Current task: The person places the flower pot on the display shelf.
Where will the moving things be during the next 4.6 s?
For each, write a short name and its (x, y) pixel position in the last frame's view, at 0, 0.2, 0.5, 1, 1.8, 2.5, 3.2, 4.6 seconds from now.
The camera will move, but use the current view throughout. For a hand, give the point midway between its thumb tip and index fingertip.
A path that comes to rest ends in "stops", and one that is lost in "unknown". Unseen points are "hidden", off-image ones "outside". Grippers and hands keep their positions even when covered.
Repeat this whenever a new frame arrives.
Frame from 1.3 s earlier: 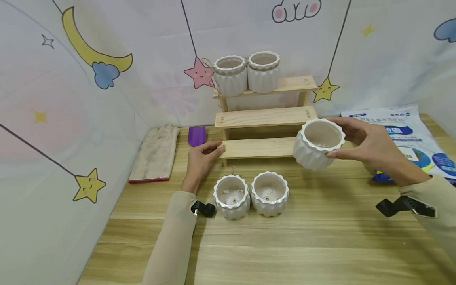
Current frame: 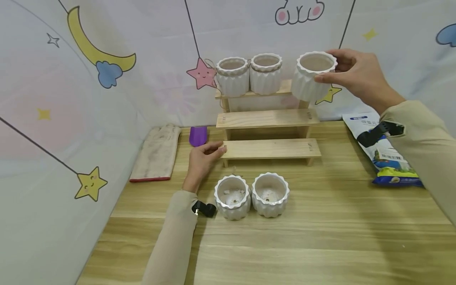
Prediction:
white ribbed ceramic flower pot: (313, 77) (311, 73) (307, 71) (303, 71) stops
right hand: (313, 71) (309, 68) (305, 66) (301, 65) (300, 66) (305, 63) (320, 72) (276, 166)

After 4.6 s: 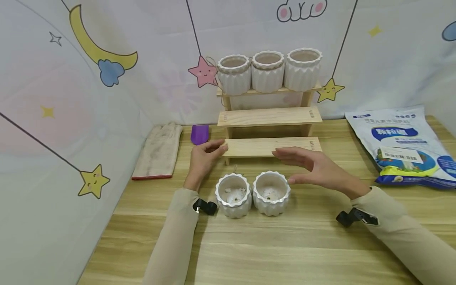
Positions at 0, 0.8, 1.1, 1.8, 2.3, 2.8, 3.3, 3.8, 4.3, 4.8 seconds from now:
white ribbed ceramic flower pot: (271, 193) (271, 193) (271, 193) (271, 193) (270, 193) (271, 193) (273, 189) (275, 174) (272, 149) (264, 125)
right hand: (277, 165) (271, 184) (272, 185) (272, 186) (271, 185) (271, 186) (273, 181) (277, 167) (273, 143) (264, 119)

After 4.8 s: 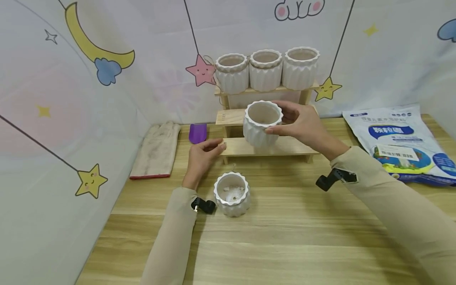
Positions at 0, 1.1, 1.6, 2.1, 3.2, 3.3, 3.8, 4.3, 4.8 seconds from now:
white ribbed ceramic flower pot: (262, 123) (253, 106) stops
right hand: (262, 118) (252, 102) (250, 101) (250, 101) (256, 99) (259, 99) (264, 112) (253, 138) (243, 161)

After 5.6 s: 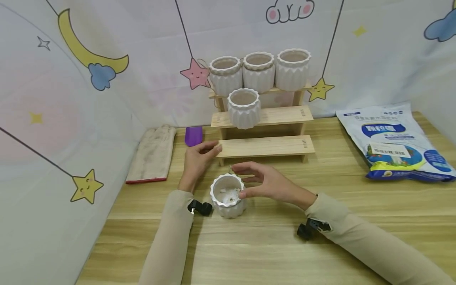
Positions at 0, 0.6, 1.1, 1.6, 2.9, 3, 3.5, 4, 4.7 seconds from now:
white ribbed ceramic flower pot: (228, 196) (228, 195) (228, 195) (228, 195) (231, 190) (232, 187) (238, 174) (249, 147) (270, 117)
right hand: (231, 180) (231, 186) (230, 187) (228, 188) (231, 183) (232, 180) (239, 167) (251, 141) (272, 112)

